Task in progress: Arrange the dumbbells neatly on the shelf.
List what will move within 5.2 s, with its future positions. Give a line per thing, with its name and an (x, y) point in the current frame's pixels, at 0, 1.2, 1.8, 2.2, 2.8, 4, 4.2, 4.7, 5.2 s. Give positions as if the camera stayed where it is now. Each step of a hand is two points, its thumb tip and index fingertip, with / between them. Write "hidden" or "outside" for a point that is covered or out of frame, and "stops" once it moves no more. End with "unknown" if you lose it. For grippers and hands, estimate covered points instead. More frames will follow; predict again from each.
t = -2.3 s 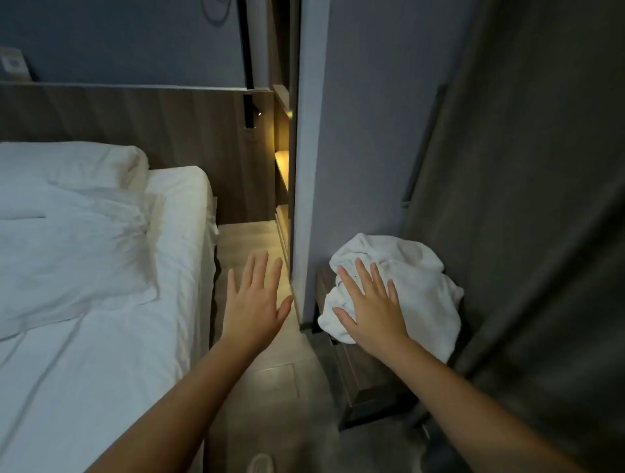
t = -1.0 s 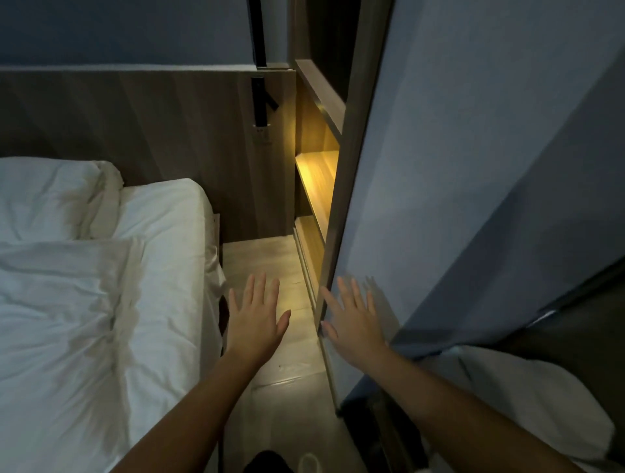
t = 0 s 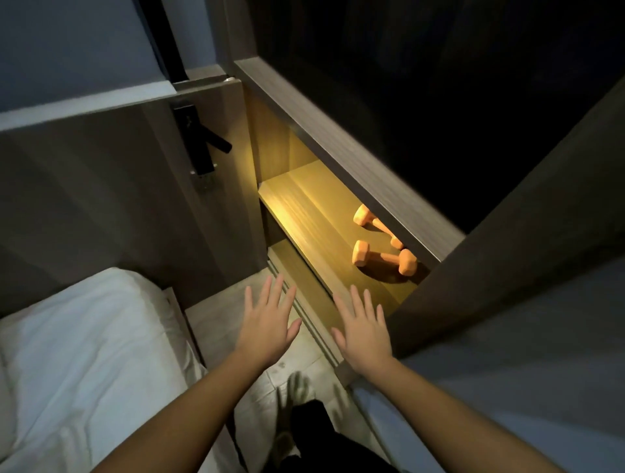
orange dumbbell: (379, 225) (379, 225) (379, 225) (378, 224) (367, 224) (320, 191) (314, 181) (308, 167) (308, 164)
orange dumbbell: (384, 258) (384, 258) (384, 258) (385, 257) (383, 256) (347, 219) (346, 216) (342, 210) (341, 210)
left hand: (301, 315)/(293, 281) (262, 276)/(274, 255) (320, 237)/(334, 220) (362, 219)/(375, 205) (355, 234)/(357, 217) (315, 208)/(311, 193) (311, 195)/(304, 182) (306, 176)/(299, 166) (303, 171)/(296, 164)
right hand: (331, 325)/(337, 289) (292, 302)/(311, 287) (335, 259)/(354, 244) (357, 247)/(374, 242) (356, 250)/(371, 240) (330, 235)/(334, 216) (329, 229)/(332, 216) (328, 228)/(332, 210) (326, 226)/(330, 208)

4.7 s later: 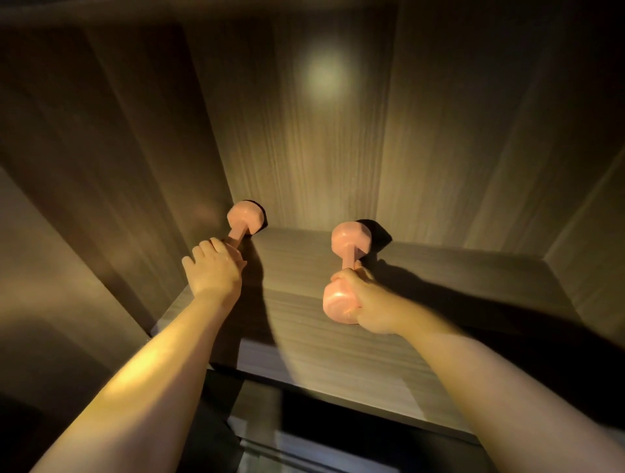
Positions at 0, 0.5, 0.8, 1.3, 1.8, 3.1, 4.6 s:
orange dumbbell: (348, 266) (347, 266) (346, 266) (350, 266) (314, 258) (264, 236) (266, 234)
left hand: (241, 255)/(214, 247) (228, 251)/(206, 248) (221, 253)/(198, 244) (358, 293)/(346, 263) (304, 288)/(308, 263) (261, 270)/(253, 247) (266, 265)/(241, 235)
right hand: (350, 313)/(332, 277) (347, 313)/(329, 276) (346, 312)/(331, 267) (378, 315)/(380, 279) (359, 319)/(363, 287) (327, 319)/(338, 285) (332, 315)/(343, 282)

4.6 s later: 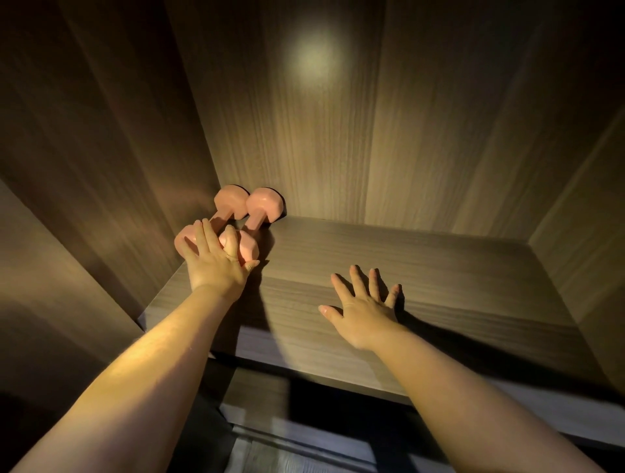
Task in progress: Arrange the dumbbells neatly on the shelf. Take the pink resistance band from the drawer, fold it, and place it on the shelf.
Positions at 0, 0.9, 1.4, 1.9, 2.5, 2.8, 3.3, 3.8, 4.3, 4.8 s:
left hand: (254, 254)/(228, 224) outside/(311, 398) (437, 387)/(402, 313) (559, 442)/(478, 301) unknown
right hand: (321, 302)/(332, 270) outside/(480, 390) (495, 398)/(501, 327) outside/(621, 359) unknown

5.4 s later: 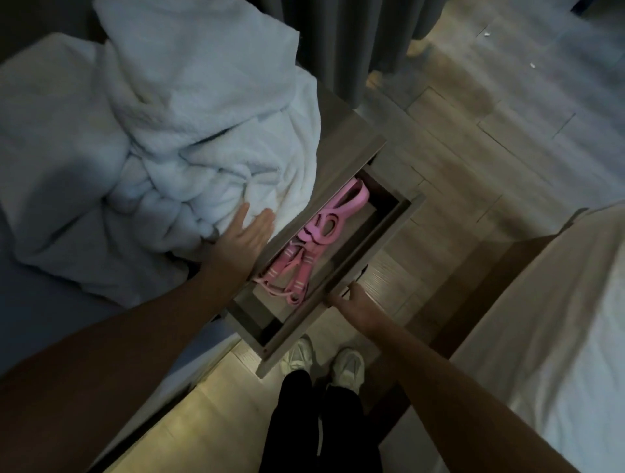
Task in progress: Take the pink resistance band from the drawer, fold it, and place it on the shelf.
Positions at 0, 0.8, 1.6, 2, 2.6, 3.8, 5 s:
wooden drawer: (327, 268) (351, 294) (342, 292) stops
pink resistance band with heart-shaped handles: (342, 200) (342, 200) (342, 200) (375, 225) (380, 225) hidden hidden
pink resistance band with heart-shaped handles: (327, 219) (327, 219) (327, 219) (383, 206) (449, 198) hidden hidden
left hand: (260, 232)/(263, 225) (264, 260)/(267, 230) (323, 287)/(332, 275) (350, 238)/(355, 229) (364, 235)/(366, 241) outside outside
right hand: (324, 295)/(331, 281) (378, 323)/(388, 317) (385, 282)/(391, 251) (386, 255)/(383, 231) (398, 258)/(394, 247) outside outside

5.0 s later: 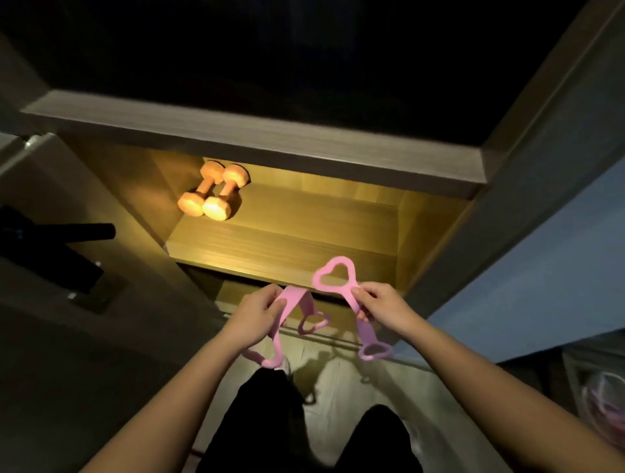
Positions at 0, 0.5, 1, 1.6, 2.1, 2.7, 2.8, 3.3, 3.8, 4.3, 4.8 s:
pink resistance band with heart-shaped handles: (293, 300) (232, 341) (218, 360) (220, 345) (221, 353) (232, 358) (240, 356) (229, 375) (230, 341) (226, 375) (233, 373)
pink resistance band with heart-shaped handles: (359, 310) (285, 332) (278, 345) (311, 351) (297, 347) (291, 355) (287, 353) (269, 365) (253, 351) (255, 344) (262, 340)
left hand: (282, 299)/(283, 309) (239, 347)/(247, 310) (224, 335)/(233, 332) (216, 295)/(218, 291) (229, 294)/(222, 296) (234, 297)/(226, 294) (238, 290)/(225, 294) (236, 288)/(238, 303) (240, 289)/(243, 291) (237, 290)/(247, 298) (240, 298)/(243, 292)
right hand: (353, 290)/(351, 304) (285, 326)/(283, 334) (268, 339)/(272, 334) (287, 321)/(279, 330) (283, 317)/(282, 314) (272, 322)/(271, 318) (269, 324)/(268, 318) (256, 326)/(257, 320) (248, 312)/(250, 316) (254, 301)/(257, 302) (257, 304)/(255, 300)

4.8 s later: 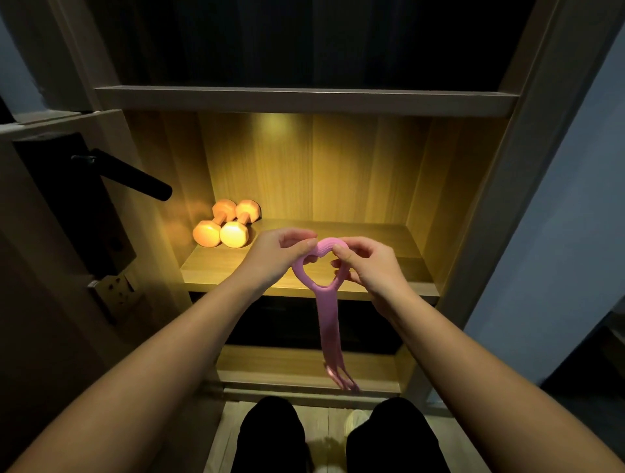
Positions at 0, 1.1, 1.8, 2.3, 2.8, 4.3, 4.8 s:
pink resistance band with heart-shaped handles: (325, 317) (327, 268) (324, 283) (325, 302) (328, 298) (316, 331) (309, 329)
pink resistance band with heart-shaped handles: (329, 317) (330, 264) (326, 279) (325, 300) (328, 296) (322, 329) (312, 326)
left hand: (316, 239)/(318, 233) (340, 280)/(332, 268) (303, 314)/(298, 311) (277, 331)/(261, 336) (236, 314)/(237, 313) (310, 308)/(310, 307) (311, 307)/(313, 305)
right hand: (334, 246)/(332, 241) (362, 190)/(361, 194) (393, 214)/(396, 217) (412, 246)/(412, 253) (421, 265)/(421, 271) (334, 299)/(335, 293) (324, 307)/(318, 298)

